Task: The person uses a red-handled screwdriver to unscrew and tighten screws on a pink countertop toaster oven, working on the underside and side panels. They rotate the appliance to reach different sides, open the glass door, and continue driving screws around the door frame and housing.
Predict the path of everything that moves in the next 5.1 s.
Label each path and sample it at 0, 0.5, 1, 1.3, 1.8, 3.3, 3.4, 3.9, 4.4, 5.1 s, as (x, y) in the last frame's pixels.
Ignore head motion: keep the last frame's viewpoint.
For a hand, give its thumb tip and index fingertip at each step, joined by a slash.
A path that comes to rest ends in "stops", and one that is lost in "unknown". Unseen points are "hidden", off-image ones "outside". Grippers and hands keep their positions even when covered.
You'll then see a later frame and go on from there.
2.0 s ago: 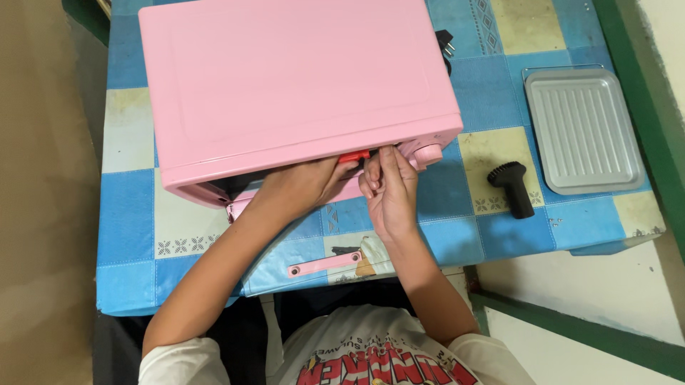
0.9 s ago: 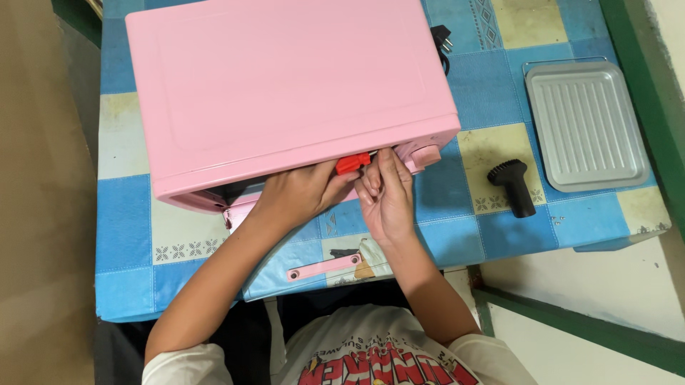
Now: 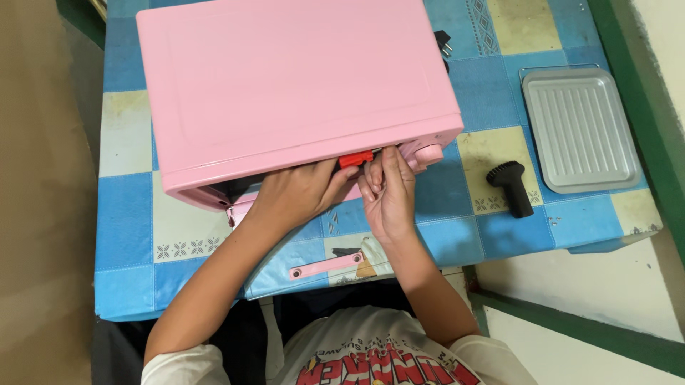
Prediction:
left hand: (354, 171)/(337, 142) (340, 145)/(339, 185) (349, 167)/(329, 137) (351, 167)/(337, 141) (354, 171)/(335, 144) (351, 167)/(343, 143) (349, 158)/(351, 151) (355, 172)/(333, 141) (353, 168)/(348, 162) (348, 158)/(345, 175)

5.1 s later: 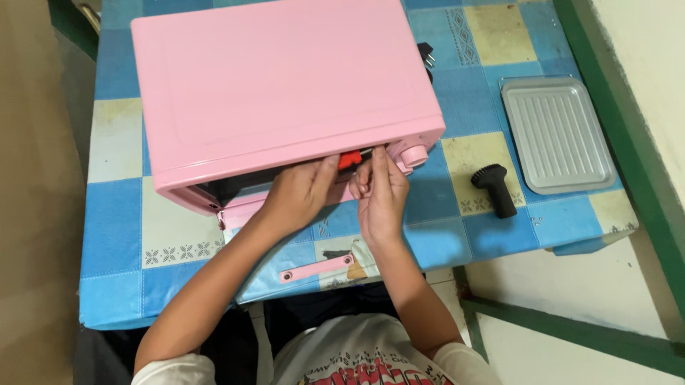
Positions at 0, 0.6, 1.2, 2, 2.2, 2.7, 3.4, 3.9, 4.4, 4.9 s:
left hand: (334, 159)/(331, 177) (341, 181)/(322, 145) (330, 164)/(326, 184) (336, 165)/(328, 178) (337, 170)/(323, 188) (342, 178)/(332, 166) (348, 186)/(326, 156) (329, 163)/(332, 174) (343, 184)/(328, 168) (348, 191)/(324, 158)

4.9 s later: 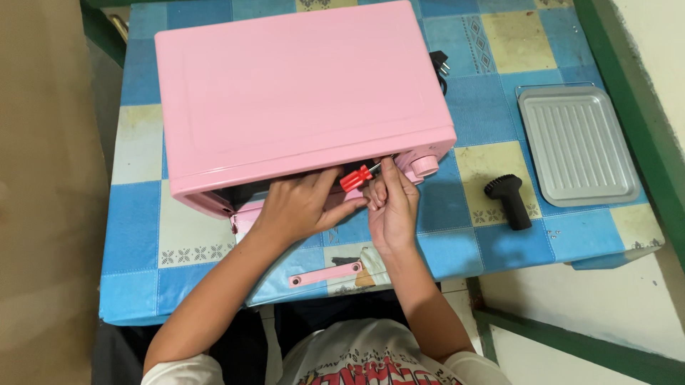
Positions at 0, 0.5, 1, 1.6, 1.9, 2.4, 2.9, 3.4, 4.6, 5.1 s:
red-handled screwdriver: (356, 178) (361, 176) (368, 200) (377, 229) (421, 274) (514, 317) (561, 335) (528, 318) (415, 255) (414, 249)
left hand: (358, 201)/(335, 168) (350, 185)/(338, 174) (397, 166)/(391, 154) (399, 201)/(397, 192) (440, 256)/(445, 246) (551, 299)/(547, 292) (578, 266)/(577, 258) (546, 284)/(545, 274) (304, 211)/(302, 201) (306, 167)/(271, 129)
right hand: (391, 162)/(382, 183) (382, 169)/(367, 166) (392, 171)/(374, 163) (390, 206)/(377, 209) (428, 254)/(421, 245) (517, 302)/(514, 298) (570, 322)/(563, 323) (536, 300)/(526, 307) (391, 250)/(398, 224) (386, 255)/(388, 242)

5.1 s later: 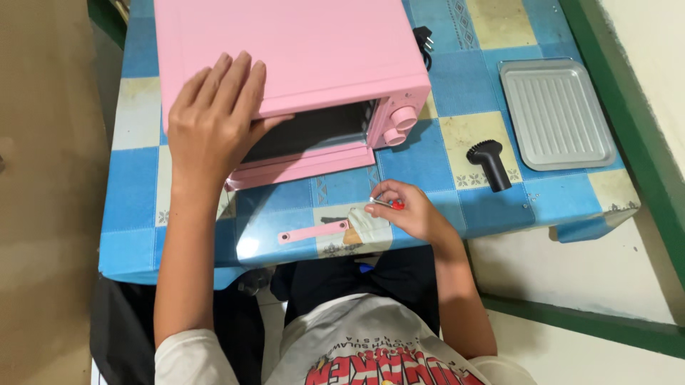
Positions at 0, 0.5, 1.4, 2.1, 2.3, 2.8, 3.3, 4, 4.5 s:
red-handled screwdriver: (395, 204) (402, 191) (472, 100) (523, 58) (519, 83) (511, 97) (516, 117) (445, 151) (366, 140)
pink toaster oven: (294, 73) (295, 60) (279, 42) (282, 48) (283, 49) (277, 56) (275, 45) (265, 43) (267, 20)
left hand: (288, 111)/(254, 70) (276, 76)/(237, 34) (183, 70)/(126, 40) (243, 136)/(209, 112) (245, 134)/(214, 108) (354, 145)/(313, 103) (370, 150)/(340, 114) (366, 145)/(340, 116) (365, 144)/(342, 114)
right hand: (369, 209)/(371, 199) (375, 199)/(373, 181) (431, 104)/(421, 79) (461, 61)/(444, 41) (463, 84)/(444, 58) (460, 88)/(447, 60) (467, 108)/(481, 78) (442, 122)/(441, 112) (343, 124)/(332, 99)

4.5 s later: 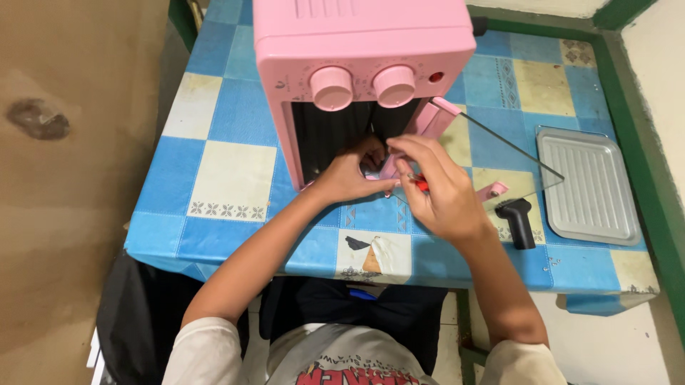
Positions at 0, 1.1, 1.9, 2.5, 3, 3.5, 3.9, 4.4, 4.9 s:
red-handled screwdriver: (421, 185) (337, 162) (333, 175) (334, 175) (332, 173) (329, 171) (339, 169) (339, 176) (336, 174)
left hand: (408, 185)/(391, 152) (306, 184)/(287, 140) (305, 173)/(286, 135) (309, 173)/(284, 138) (311, 171)/(287, 135) (312, 186)/(310, 178) (313, 164)/(327, 176) (313, 166)/(331, 164) (314, 167)/(332, 163)
right hand: (401, 165)/(398, 141) (326, 166)/(322, 155) (332, 162)/(317, 172) (331, 161)/(318, 174) (332, 162)/(325, 170) (331, 177)/(322, 162) (339, 178)/(320, 158) (339, 165)/(336, 187) (338, 182)/(336, 162)

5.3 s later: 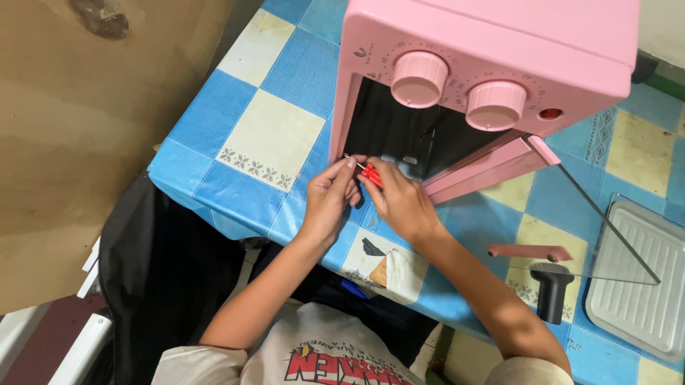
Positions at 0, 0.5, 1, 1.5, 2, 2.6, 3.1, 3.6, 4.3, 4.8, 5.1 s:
right hand: (363, 181)/(371, 161) (381, 165)/(365, 187) (370, 183)/(375, 159) (383, 163)/(368, 189) (368, 178)/(375, 159) (383, 160)/(367, 185) (367, 182)/(375, 164) (389, 160)/(365, 183) (362, 183)/(370, 164) (375, 170)/(364, 194) (370, 182)/(381, 169)

